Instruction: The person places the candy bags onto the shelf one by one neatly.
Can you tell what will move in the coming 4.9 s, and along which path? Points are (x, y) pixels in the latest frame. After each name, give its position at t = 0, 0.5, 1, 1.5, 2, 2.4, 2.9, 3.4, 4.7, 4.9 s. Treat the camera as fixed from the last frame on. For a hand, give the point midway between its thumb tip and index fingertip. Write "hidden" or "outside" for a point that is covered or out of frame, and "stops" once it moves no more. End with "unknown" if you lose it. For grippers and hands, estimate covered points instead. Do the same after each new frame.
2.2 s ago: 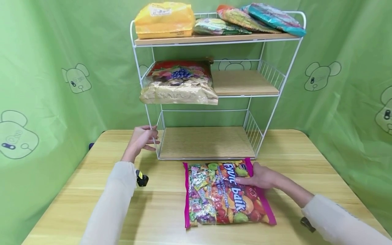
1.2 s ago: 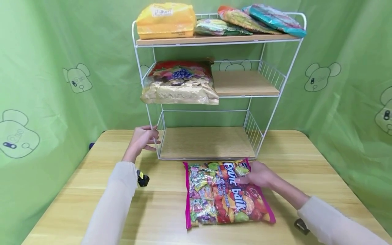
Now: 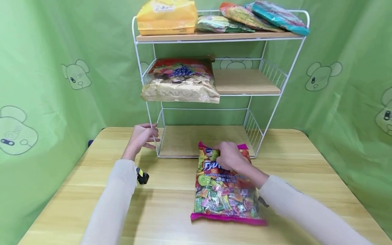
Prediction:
right hand: (227, 154) (221, 152) (220, 153) (223, 150) (245, 155) (248, 172) (246, 169) (242, 175) (235, 164) (235, 163)

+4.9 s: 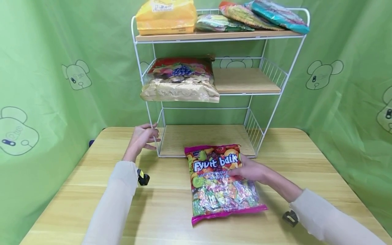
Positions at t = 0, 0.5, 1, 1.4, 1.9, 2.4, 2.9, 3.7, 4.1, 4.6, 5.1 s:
pink-edged fruit candy bag: (222, 182) (221, 183) (219, 183) (217, 181) (213, 174) (211, 155) (200, 148) (191, 141) stops
right hand: (235, 163) (242, 161) (236, 172) (233, 165) (230, 153) (230, 139) (219, 134) (211, 134) (210, 133) (216, 134) (209, 132)

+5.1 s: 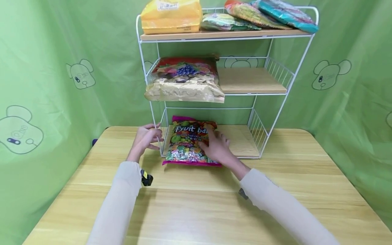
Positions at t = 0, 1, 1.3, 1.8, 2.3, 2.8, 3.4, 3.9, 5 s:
right hand: (213, 133) (198, 148) (195, 147) (194, 147) (201, 142) (221, 142) (247, 147) unknown

